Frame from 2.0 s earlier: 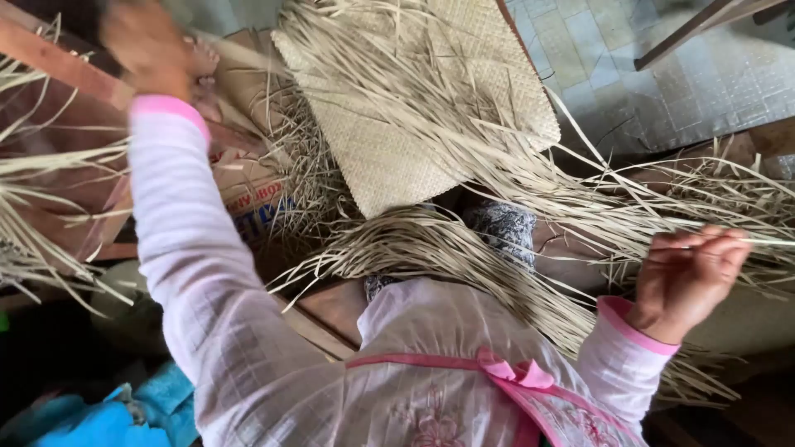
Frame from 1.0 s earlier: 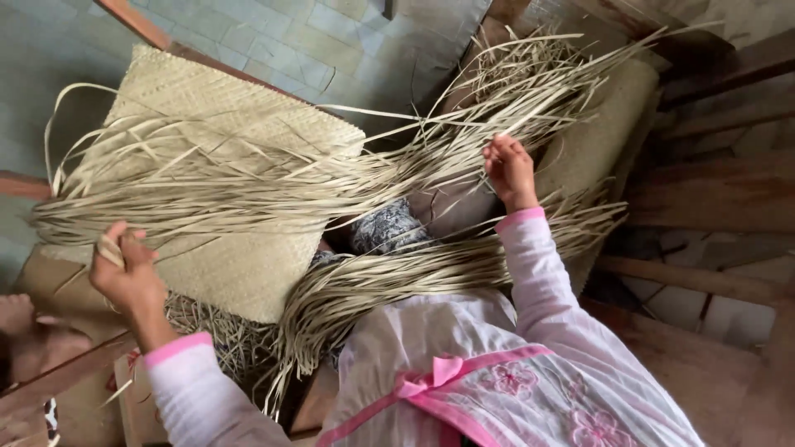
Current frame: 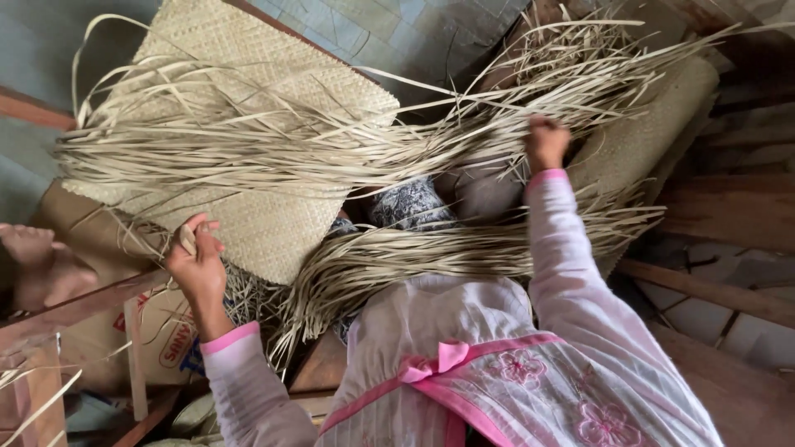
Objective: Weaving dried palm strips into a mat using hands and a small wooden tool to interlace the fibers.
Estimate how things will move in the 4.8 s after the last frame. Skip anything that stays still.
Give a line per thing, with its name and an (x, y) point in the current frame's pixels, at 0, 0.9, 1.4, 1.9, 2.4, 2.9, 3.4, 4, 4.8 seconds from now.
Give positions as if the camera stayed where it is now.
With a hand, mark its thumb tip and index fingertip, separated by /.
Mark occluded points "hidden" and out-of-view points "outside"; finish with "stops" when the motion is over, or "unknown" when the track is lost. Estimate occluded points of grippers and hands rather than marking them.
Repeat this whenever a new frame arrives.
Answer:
small flat wooden tool: (188, 240) (239, 255) (279, 262) (312, 269) (248, 305) (174, 347) (63, 317) hidden hidden
long dried palm strip: hidden hidden (426, 206) (439, 206) (451, 199) (439, 208) (367, 165) (200, 220) (229, 222)
left hand: (204, 225)/(207, 217) (253, 250)/(259, 236) (324, 260)/(338, 235) (366, 266)/(384, 246) (361, 258)/(367, 239) (210, 285)/(208, 279) (91, 247)/(88, 246) (354, 211)/(339, 213) (349, 176)/(346, 182)
right hand: (536, 122)/(534, 121) (649, 155)/(644, 155) (483, 191)/(477, 186) (472, 187)/(472, 186) (492, 172)/(498, 163) unknown

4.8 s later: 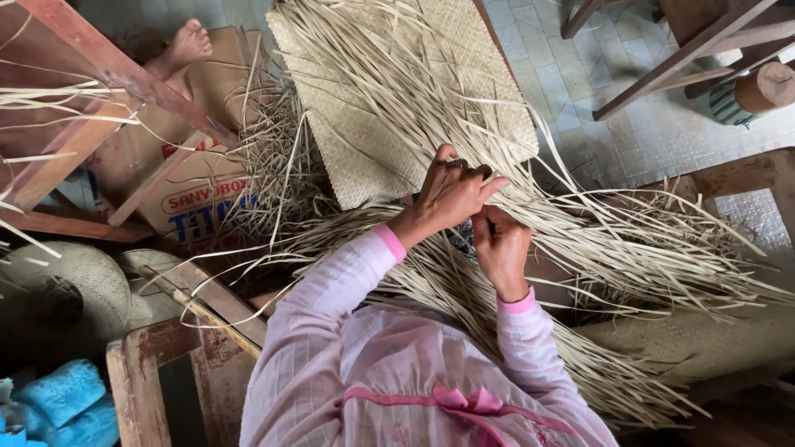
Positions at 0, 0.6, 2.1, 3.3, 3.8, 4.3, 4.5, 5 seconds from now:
small flat wooden tool: hidden hidden (414, 76) (526, 199) (533, 204) (540, 208) (543, 210) (536, 212)
long dried palm strip: (379, 130) (432, 158) (462, 138) (429, 155) (463, 170) (464, 131) (484, 143) (480, 139)
left hand: (496, 175)/(484, 177) (430, 69)/(411, 93) (434, 65)/(427, 81) (549, 204)/(516, 206) (488, 116)/(487, 118) (520, 171)/(517, 171) (560, 221)/(534, 213) (522, 166)/(531, 163)
right hand: (478, 211)/(472, 222) (503, 264)/(497, 253) (553, 255)/(544, 259) (507, 225)/(506, 240) (504, 249)/(502, 263) (526, 233)/(521, 246) (514, 235)/(512, 249) (510, 239)/(505, 256)

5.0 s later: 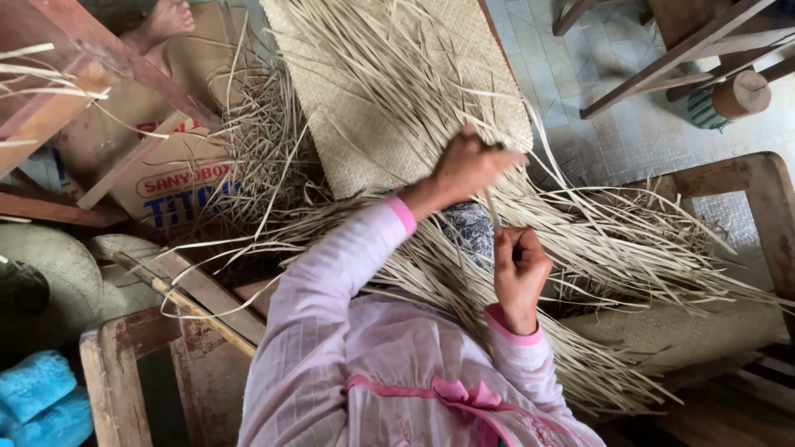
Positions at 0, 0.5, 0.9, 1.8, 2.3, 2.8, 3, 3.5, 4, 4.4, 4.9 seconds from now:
small flat wooden tool: (527, 204) (520, 206) (514, 208) hidden hidden hidden hidden (427, 153) (458, 179) (483, 199) (397, 190)
long dried palm strip: (472, 130) (480, 122) (495, 142) (637, 216) (566, 152) (454, 69) (325, 35) (381, 126) (407, 153) (422, 179) (431, 180)
left hand: (512, 160)/(520, 157) (478, 142)/(463, 146) (538, 213)/(520, 205) (586, 244)/(602, 222) (380, 102)/(376, 116) (149, 38)/(138, 46) (281, 117)/(277, 123) (452, 152)/(426, 166) (487, 175)/(470, 186) (508, 195)/(478, 205) (445, 128)/(423, 157)
right hand: (499, 231)/(494, 248) (530, 233)/(521, 251) (511, 231)/(507, 243) (729, 182)/(746, 153) unknown

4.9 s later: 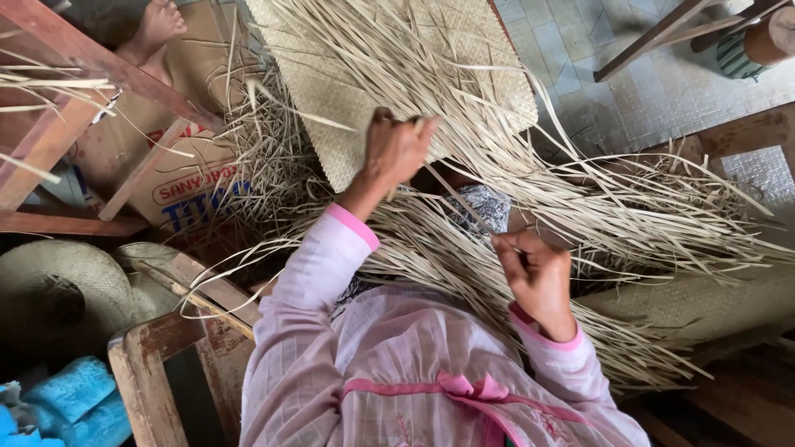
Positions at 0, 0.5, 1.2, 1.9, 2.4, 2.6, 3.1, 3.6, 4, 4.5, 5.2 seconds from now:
small flat wooden tool: (396, 180) (428, 197) (476, 221) (384, 150) (499, 170) hidden hidden hidden hidden (489, 242) (494, 223)
long dried palm strip: (429, 168) (429, 172) (440, 159) (477, 189) (424, 171) (408, 177) (466, 186) (467, 203) (429, 170) (431, 173) (425, 201)
left hand: (439, 112)/(420, 143) (378, 90)/(361, 107) (524, 176)/(498, 194) (413, 102)/(392, 132) (506, 162)/(493, 172) (484, 160)/(480, 166) (474, 137)/(450, 168) (483, 159)/(476, 164) (414, 91)/(394, 119) (511, 238)/(504, 231) (518, 223)/(497, 222)
right hand: (499, 240)/(496, 247) (546, 231)/(543, 234) (500, 223)/(500, 225) (661, 284)/(663, 288) (487, 206)/(488, 209) (486, 208)/(483, 216) (492, 210)/(489, 215) (489, 227)/(487, 238) (531, 278)/(526, 275) (504, 242)/(499, 243) (486, 246)/(486, 268)

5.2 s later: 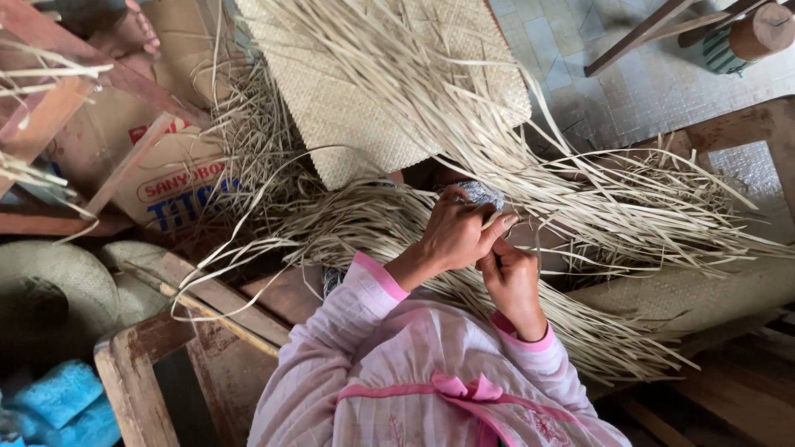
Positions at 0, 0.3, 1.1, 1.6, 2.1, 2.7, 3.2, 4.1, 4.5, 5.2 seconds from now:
small flat wooden tool: (489, 221) (490, 218) (370, 172) (470, 191) (402, 137) (451, 247) (498, 209) hidden hidden hidden
long dried palm strip: (420, 199) (422, 194) (440, 199) (406, 183) (438, 197) (493, 222) (497, 241) (485, 227) (463, 218) (486, 232)
left hand: (514, 221)/(492, 220) (512, 215)/(492, 222) (394, 122)/(378, 161) (488, 181)/(462, 207) (427, 125)/(403, 145) (497, 191)/(475, 207) (512, 204)/(492, 219) (489, 180)/(470, 196) (443, 132)/(426, 153) (498, 197)/(479, 205)
right hand: (481, 244)/(480, 266) (485, 245)/(487, 269) (575, 277)/(567, 279) (469, 231)/(466, 242) (508, 258)/(505, 271) (485, 221)/(482, 229) (486, 245)/(489, 249) (471, 225)/(471, 232) (492, 252)/(491, 261) (482, 235)/(478, 246)

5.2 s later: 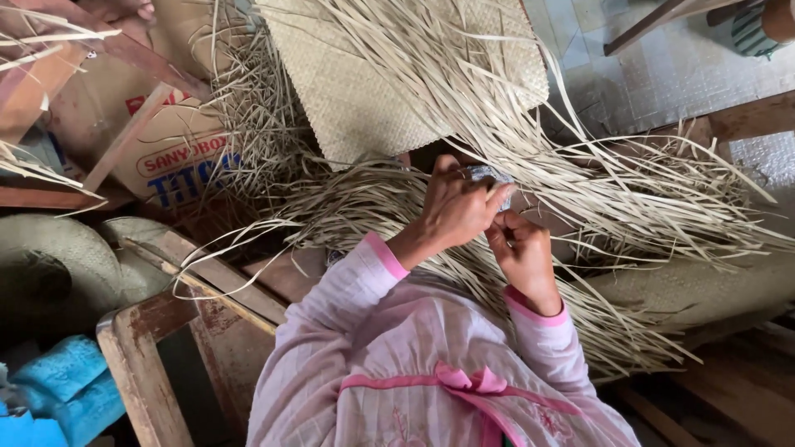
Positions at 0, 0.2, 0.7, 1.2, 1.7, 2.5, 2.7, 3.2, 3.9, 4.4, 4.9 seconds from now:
small flat wooden tool: hidden hidden (452, 230) (404, 210) hidden hidden hidden (491, 194) (482, 192) (475, 190) hidden
long dried palm strip: (496, 221) (474, 210) (492, 200) (479, 199) (490, 212) (470, 207) (463, 195) (492, 223) (483, 206) (483, 214) (458, 198)
left hand: (510, 186)/(489, 193) (455, 137)/(442, 143) (482, 170)/(490, 152) (444, 135)/(427, 158) (489, 161)/(472, 176) (461, 131)/(446, 145) (425, 91)/(402, 108) (513, 185)/(488, 197) (492, 173)/(468, 183) (505, 183)/(481, 191) (426, 103)/(403, 116)
right hand: (491, 224)/(487, 236) (500, 240)/(497, 246) (485, 195)/(484, 200) (543, 215)/(536, 223) (482, 209)/(482, 204) (487, 231)/(484, 234) (501, 238)/(500, 240) (478, 223)/(479, 234) (488, 211)/(480, 222) (479, 216)/(473, 231) (509, 243)/(498, 249)

